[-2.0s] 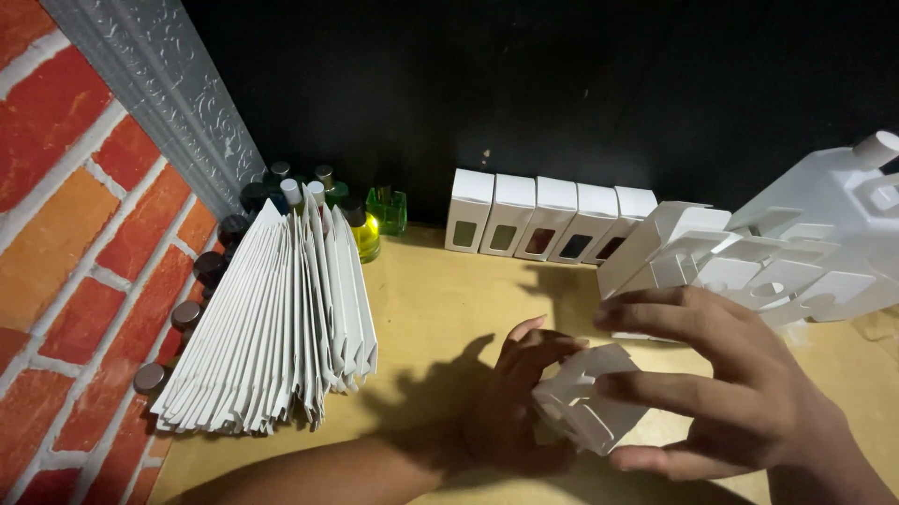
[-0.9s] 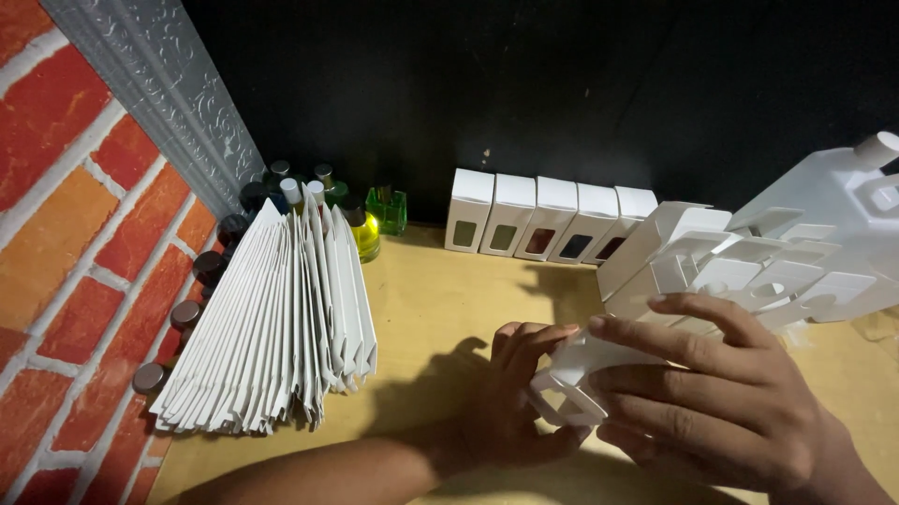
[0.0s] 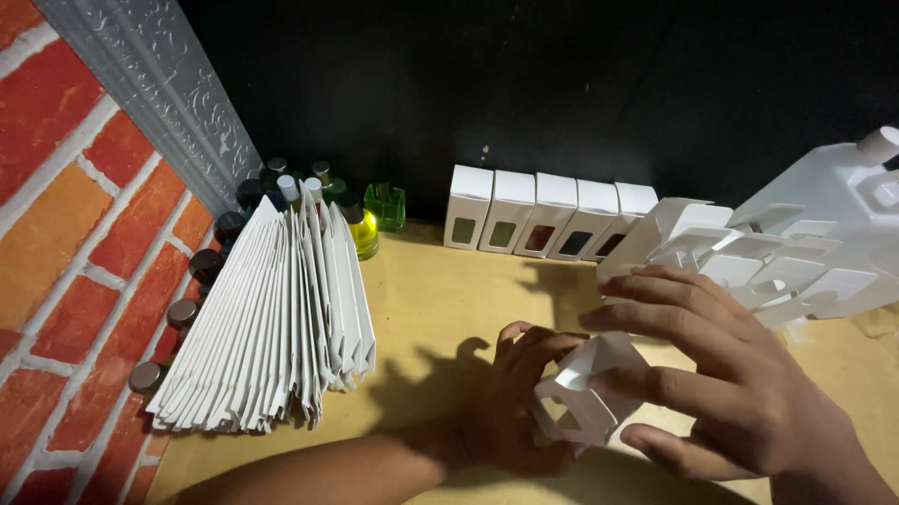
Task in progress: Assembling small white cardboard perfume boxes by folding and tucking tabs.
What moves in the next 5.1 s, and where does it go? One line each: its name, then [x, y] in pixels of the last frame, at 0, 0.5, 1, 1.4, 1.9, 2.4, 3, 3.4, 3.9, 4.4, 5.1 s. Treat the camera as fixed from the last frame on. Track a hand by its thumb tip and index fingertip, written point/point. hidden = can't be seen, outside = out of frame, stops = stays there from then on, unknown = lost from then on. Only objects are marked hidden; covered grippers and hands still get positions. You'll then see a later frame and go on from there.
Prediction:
small white cardboard perfume box: [587, 391] [587, 390] [588, 396] [593, 402] [584, 407] [593, 389] [599, 395] [584, 387] [586, 400] [595, 409] [584, 394]
left hand: [583, 439]/[582, 351] [578, 439]/[574, 344] [583, 442]/[577, 349] [574, 460]/[590, 358] [560, 437]/[590, 370] [544, 399]/[569, 339] [542, 399]/[582, 352] [534, 386]/[577, 342] [535, 393]/[571, 348] [537, 395]/[575, 351] [536, 389]/[570, 345]
right hand: [628, 437]/[600, 380] [631, 420]/[611, 400] [620, 416]/[579, 378] [614, 430]/[585, 382] [586, 440]/[605, 374] [615, 440]/[618, 348] [610, 450]/[615, 362] [623, 417]/[619, 353] [657, 443]/[629, 356] [662, 380]/[638, 374] [638, 443]/[627, 386]

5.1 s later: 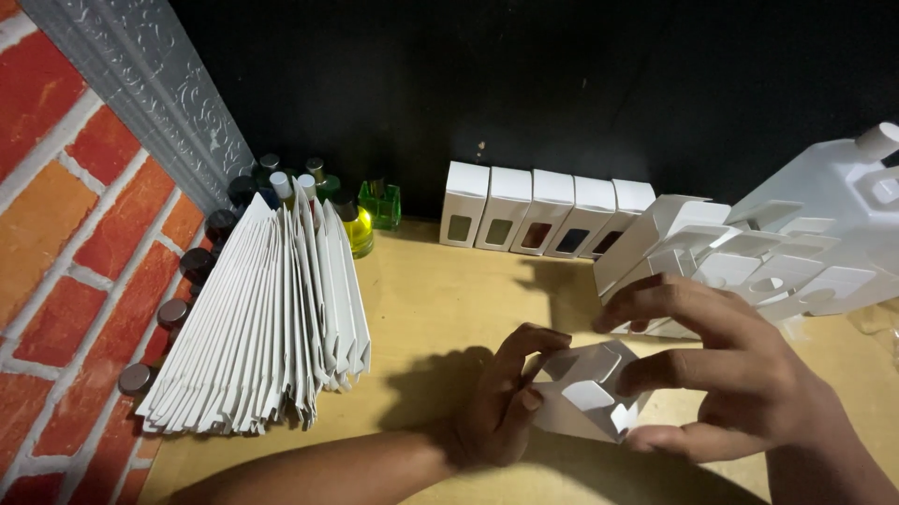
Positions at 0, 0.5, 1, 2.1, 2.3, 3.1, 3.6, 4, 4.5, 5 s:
small white cardboard perfume box: [582, 394] [578, 392] [578, 380] [585, 397] [582, 397] [583, 386] [585, 375] [594, 382] [582, 415] [571, 394]
left hand: [532, 389]/[567, 344] [530, 390]/[563, 340] [524, 386]/[556, 336] [532, 395]/[560, 347] [533, 397]/[562, 348] [530, 389]/[560, 343] [531, 393]/[552, 336] [555, 415]/[560, 342] [540, 424]/[577, 348] [542, 418]/[548, 359]
right hand: [635, 444]/[625, 386] [622, 434]/[589, 398] [598, 431]/[612, 351] [626, 403]/[621, 379] [639, 396]/[619, 406] [645, 383]/[597, 390] [634, 407]/[620, 346] [638, 415]/[610, 315] [618, 432]/[561, 362] [608, 419]/[562, 390]

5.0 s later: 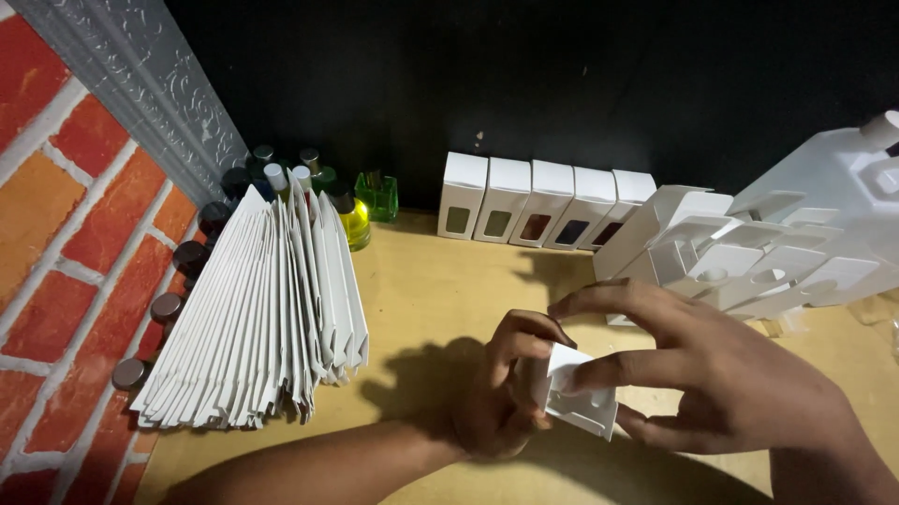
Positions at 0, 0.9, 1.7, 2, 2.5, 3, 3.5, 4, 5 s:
small white cardboard perfume box: [572, 389] [579, 398] [568, 379] [571, 381] [568, 377] [569, 383] [569, 391] [572, 395] [561, 364]
left hand: [542, 413]/[548, 354] [559, 433]/[568, 410] [556, 390]/[553, 385] [561, 406]/[562, 396] [559, 408]/[564, 396] [562, 421]/[565, 396] [574, 425]/[563, 402] [572, 431]/[567, 410] [558, 406]/[546, 359]
right hand: [609, 414]/[562, 385] [609, 417]/[591, 374] [614, 461]/[580, 409] [625, 459]/[599, 422] [605, 399]/[578, 369] [601, 413]/[577, 386] [605, 422]/[578, 394] [610, 423]/[578, 404] [602, 390]/[578, 367]

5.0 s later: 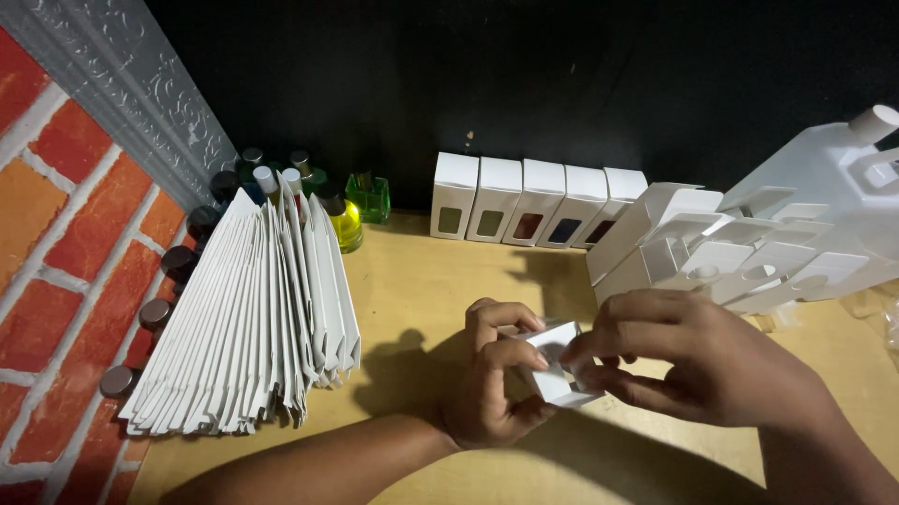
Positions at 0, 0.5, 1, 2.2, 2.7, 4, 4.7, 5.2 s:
small white cardboard perfume box: [552, 362] [559, 353] [597, 371] [608, 433] [608, 454] [582, 354] [538, 309] [593, 287]
left hand: [549, 404]/[537, 357] [569, 369]/[545, 328] [607, 435]/[604, 338] [593, 386]/[613, 383] [610, 497]/[642, 382] [595, 411]/[607, 260] [502, 325]/[508, 230] [552, 345]/[556, 258]
right hand: [593, 388]/[569, 365] [592, 450]/[585, 369] [665, 432]/[637, 398] [660, 444]/[657, 404] [649, 460]/[619, 427] [613, 392]/[639, 302] [533, 357]/[553, 245] [611, 306]/[617, 245]

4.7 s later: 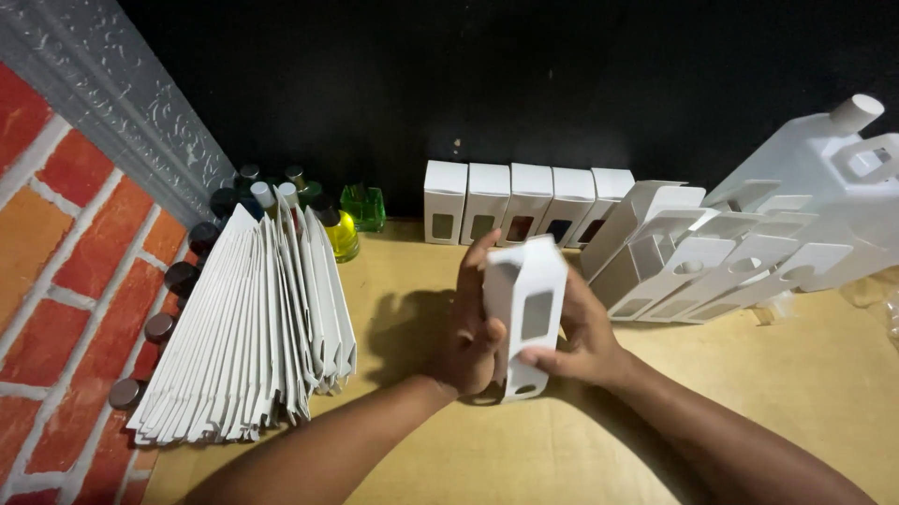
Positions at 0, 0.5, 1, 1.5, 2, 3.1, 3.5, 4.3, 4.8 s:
small white cardboard perfume box: [525, 311] [580, 287] [580, 292] [587, 296] [585, 291] [561, 339] [551, 340] [540, 346] [538, 337]
left hand: [486, 328]/[493, 235] [538, 346]/[541, 260] [555, 358]/[544, 275] [553, 362]/[546, 285] [538, 336]/[538, 290] [554, 380]/[532, 291] [544, 369]/[528, 302] [537, 382]/[526, 300] [526, 354]/[520, 298]
right hand: [524, 358]/[540, 248] [601, 305]/[606, 245] [585, 321]/[612, 234] [589, 329]/[619, 249] [584, 325]/[632, 250] [560, 368]/[610, 277] [602, 410]/[639, 318] [582, 408]/[567, 381] [579, 389]/[585, 372]

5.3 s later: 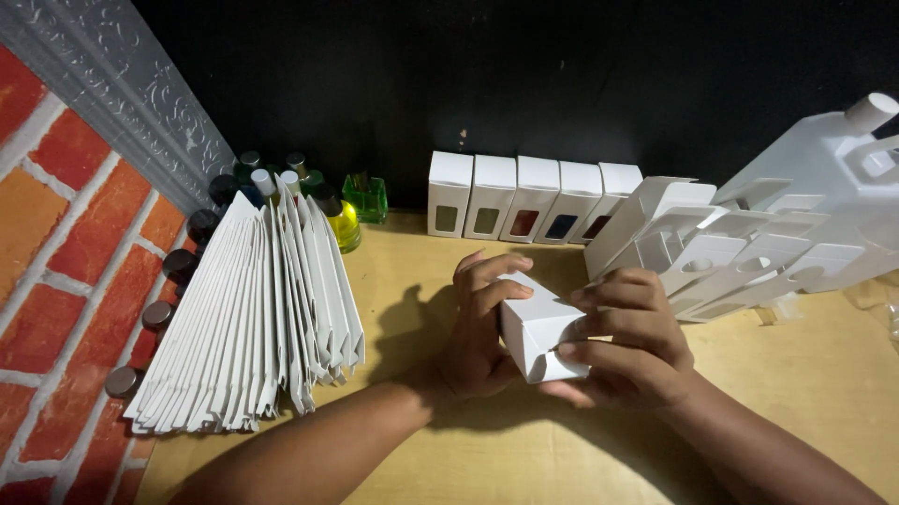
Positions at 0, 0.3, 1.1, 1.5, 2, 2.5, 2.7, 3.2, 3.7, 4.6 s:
left hand: [529, 350]/[525, 294] [546, 373]/[526, 295] [542, 364]/[523, 286] [546, 365]/[525, 287] [543, 360]/[526, 286] [542, 367]/[527, 287] [539, 367]/[526, 288] [544, 352]/[525, 287] [549, 360]/[532, 291] [547, 367]/[531, 293]
right hand: [542, 389]/[570, 345] [548, 386]/[561, 361] [548, 367]/[561, 350] [550, 365]/[561, 358] [550, 372]/[556, 345] [554, 378]/[558, 349] [571, 384]/[579, 341] [578, 362]/[548, 285] [577, 380]/[553, 300] [566, 395]/[556, 300]

